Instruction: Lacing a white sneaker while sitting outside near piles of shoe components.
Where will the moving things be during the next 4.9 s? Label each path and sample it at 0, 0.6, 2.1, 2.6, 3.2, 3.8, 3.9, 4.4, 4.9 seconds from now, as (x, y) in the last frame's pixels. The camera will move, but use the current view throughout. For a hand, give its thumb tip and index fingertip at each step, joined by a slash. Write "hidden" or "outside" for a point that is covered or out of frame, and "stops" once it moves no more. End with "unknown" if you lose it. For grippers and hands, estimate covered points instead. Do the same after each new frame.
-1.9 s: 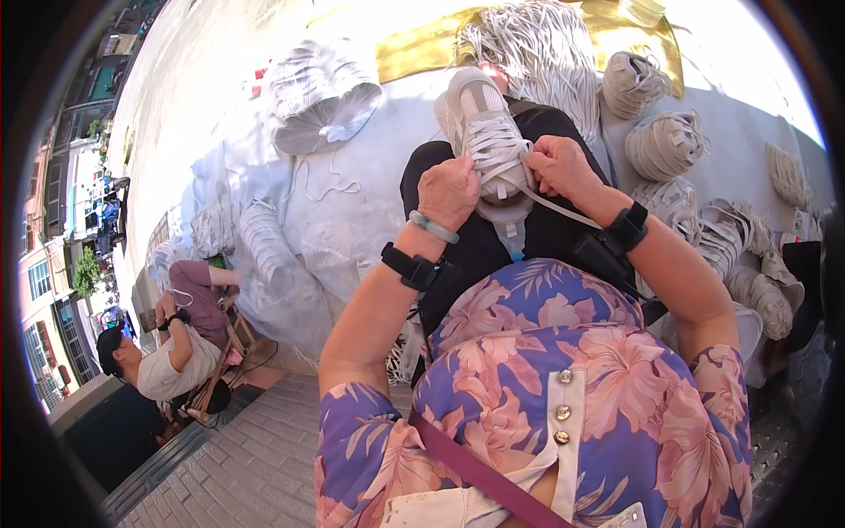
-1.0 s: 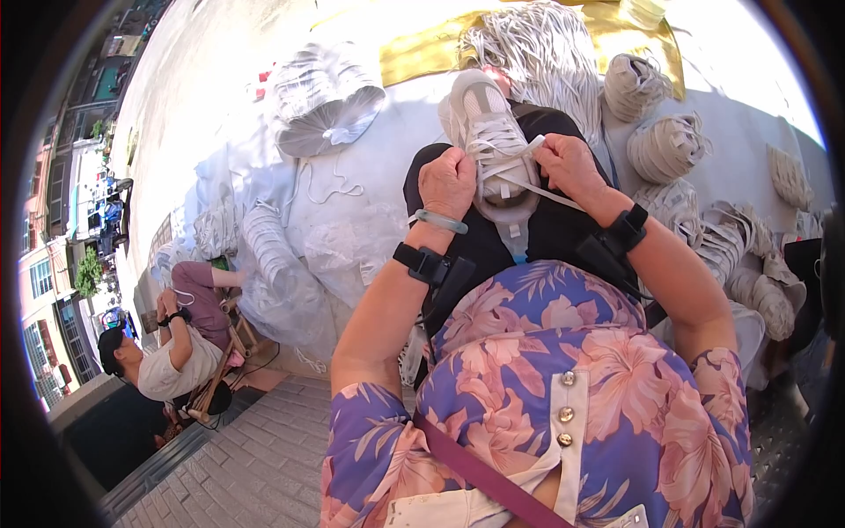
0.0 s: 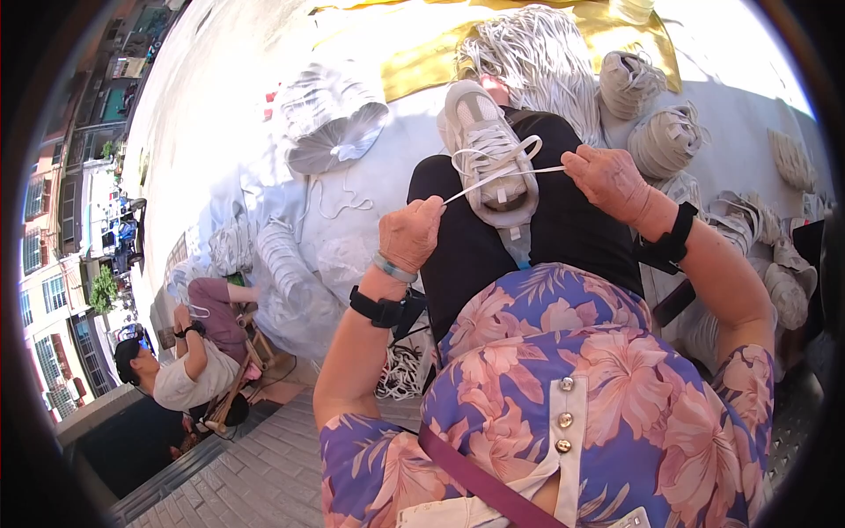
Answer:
white laced sneaker upper: (490, 153) (491, 155) (486, 144) (480, 143) (477, 140) (490, 155) (493, 151) (498, 152) (501, 150)
left hand: (443, 210)/(436, 207) (433, 225)/(433, 233) (522, 183)/(525, 176) (509, 178)/(509, 167) (507, 170)/(504, 171) (459, 231)/(460, 236) (441, 208)/(445, 213) (395, 213)/(392, 214) (448, 192)/(451, 201)
right hand: (581, 178)/(575, 167) (610, 188)/(613, 205) (523, 166)/(525, 170) (521, 183)/(528, 176) (522, 178)/(523, 179) (528, 179)/(532, 163) (530, 178)/(534, 166) (542, 167)/(536, 150) (560, 152)/(566, 154)

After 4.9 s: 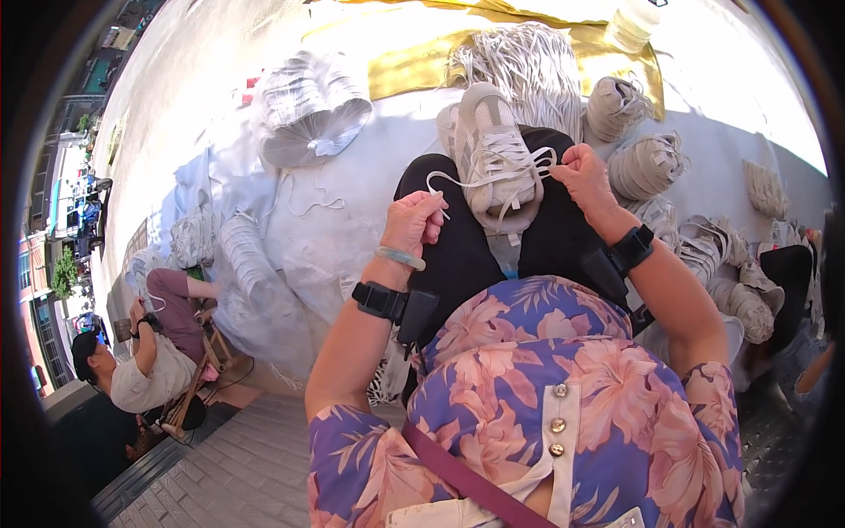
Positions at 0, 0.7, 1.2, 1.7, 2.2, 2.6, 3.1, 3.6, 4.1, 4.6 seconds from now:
white laced sneaker upper: (498, 158) (497, 147) (499, 144) (498, 146) (498, 160) (491, 155) (574, 143) (498, 150) (491, 150) (489, 156)
left hand: (440, 195)/(442, 205) (481, 182)/(479, 194) (488, 176)/(479, 180) (483, 171)/(473, 186) (478, 181)/(478, 189) (459, 188)/(463, 186) (456, 186)/(456, 182) (444, 155)/(457, 170) (462, 159)/(456, 169) (438, 170)/(449, 183)
right hand: (555, 167)/(560, 170) (507, 196)/(504, 204) (505, 194)/(500, 194) (496, 193)/(492, 197) (560, 220)/(566, 232) (527, 197)/(541, 190) (595, 165)/(587, 171) (552, 150)/(552, 157) (523, 156)/(529, 144) (524, 153)/(523, 144)

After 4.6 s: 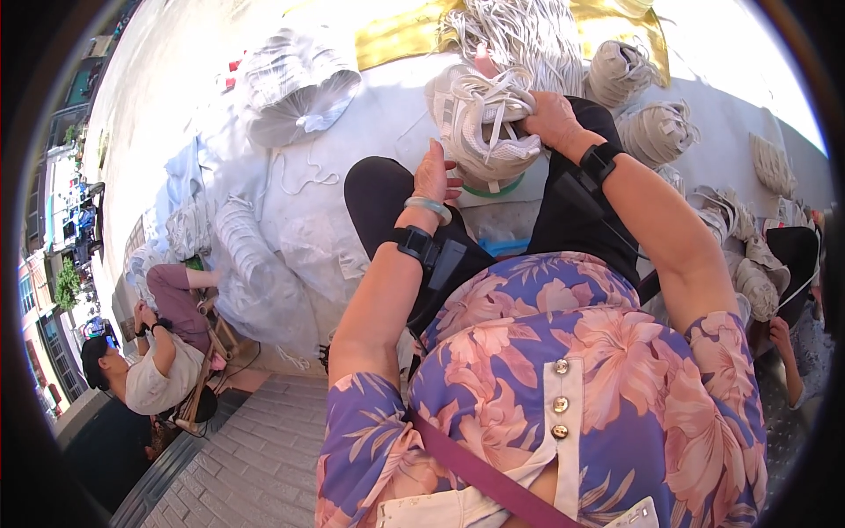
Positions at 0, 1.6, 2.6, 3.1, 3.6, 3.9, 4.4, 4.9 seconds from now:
white laced sneaker upper: (488, 121) (711, 246) (663, 161) (477, 120) (472, 120) (465, 131) (443, 140) (438, 156)
left hand: (435, 138)/(448, 151) (463, 147)/(446, 127) (471, 175)/(468, 149) (438, 147)/(443, 143) (460, 148)/(440, 131) (437, 150)/(421, 132) (425, 160)/(415, 146) (427, 186)/(425, 170)
right hand: (525, 118)/(524, 109) (695, 282)/(701, 271) (660, 184)/(651, 167) (519, 123)/(521, 117) (494, 138)/(498, 127) (485, 101)/(495, 110) (489, 127)/(496, 135) (488, 133)/(491, 151)

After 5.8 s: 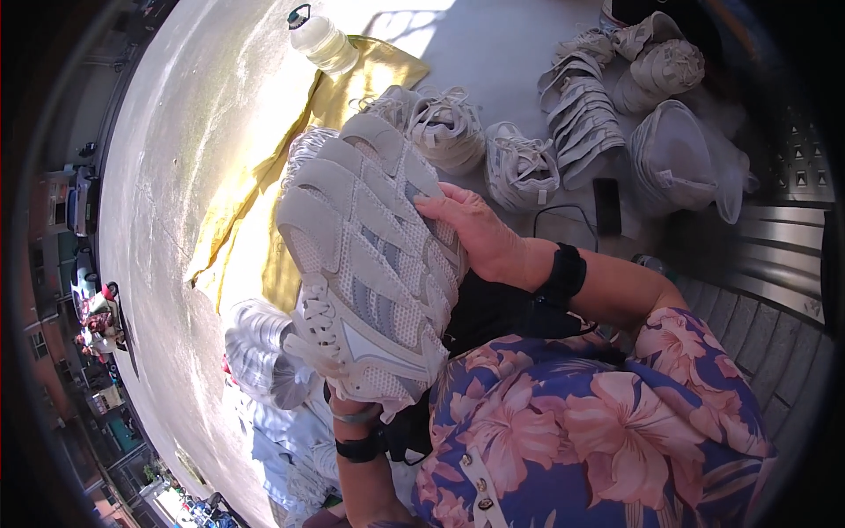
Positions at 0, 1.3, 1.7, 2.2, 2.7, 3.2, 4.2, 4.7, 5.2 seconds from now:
white laced sneaker upper: (350, 304) (404, 265) (502, 225) (572, 179) (591, 159) (576, 153) (534, 144) (517, 127) (506, 129)
stack of nested white sneaker uppers: (403, 205) (439, 220) (549, 208) (535, 169) (538, 150) (522, 151) (533, 170) (522, 157) (518, 162)
left hand: (351, 359)/(359, 336) (414, 315)/(388, 288) (494, 291)/(461, 244) (568, 241)/(544, 188) (593, 206)/(557, 162) (579, 195)/(540, 155) (532, 172)/(504, 145) (502, 161)/(490, 136) (495, 169)/(477, 145)
right hand: (417, 205)/(396, 203) (436, 192)/(415, 206) (552, 170)/(526, 176) (595, 166)/(561, 169) (637, 152)/(599, 136) (617, 158)/(600, 139) (528, 161)/(502, 158) (536, 173)/(515, 175) (569, 152)/(558, 157)

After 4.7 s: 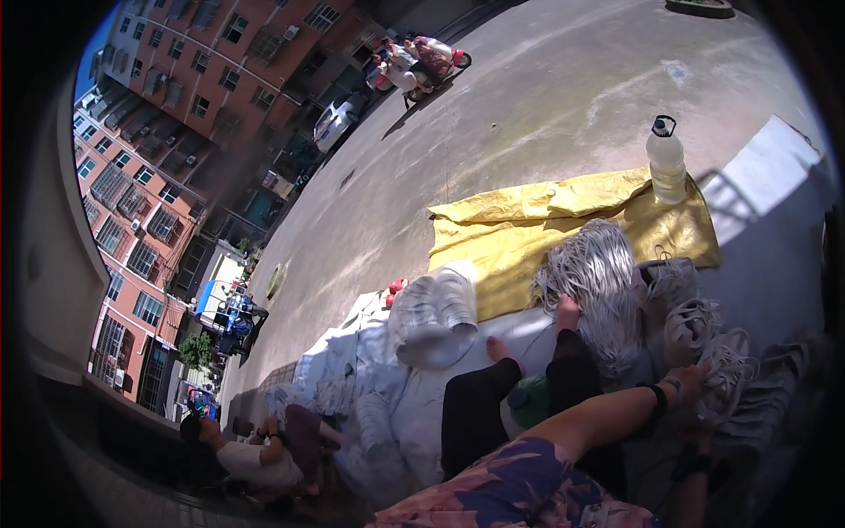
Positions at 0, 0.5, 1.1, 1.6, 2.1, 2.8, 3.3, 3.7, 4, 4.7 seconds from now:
white laced sneaker upper: (725, 374) (719, 368) (725, 363) (703, 352) (718, 356) (704, 362) stops
stack of nested white sneaker uppers: (708, 396) (703, 396) (709, 392) (687, 382) (696, 388) (676, 394) stops
left hand: (694, 391)/(705, 367) (687, 390)/(695, 362) (701, 377)/(698, 374) (679, 380)/(679, 364) (545, 380)/(550, 378) (481, 402)/(464, 384) (503, 398)/(474, 376) (514, 399)/(486, 373) (504, 392)/(487, 372) (510, 388)/(498, 374)
right hand: (703, 416)/(693, 403) (731, 422)/(724, 418) (723, 401)/(734, 384) (710, 380)/(723, 368) (727, 373)/(735, 361) (662, 381)/(670, 362) (574, 374)/(602, 346) (586, 371)/(616, 348) (582, 371)/(612, 345) (591, 370)/(619, 345)

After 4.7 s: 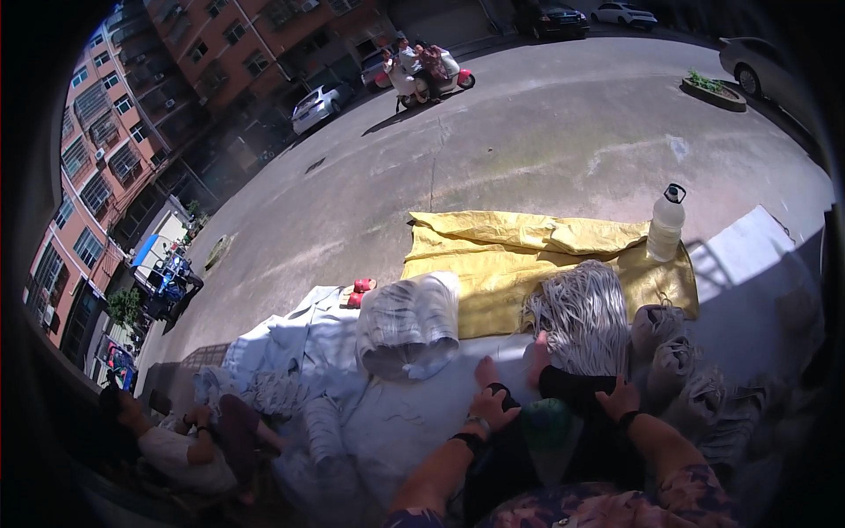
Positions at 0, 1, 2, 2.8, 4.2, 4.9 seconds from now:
left hand: (517, 410)/(502, 395) (512, 417)/(498, 392) (466, 499)/(458, 504) (464, 512)/(457, 515) (467, 510)/(466, 509) (468, 515)/(458, 516)
right hand: (598, 396)/(622, 375) (599, 395)/(622, 378) (602, 380)/(626, 364) (600, 391)/(615, 367) outside outside

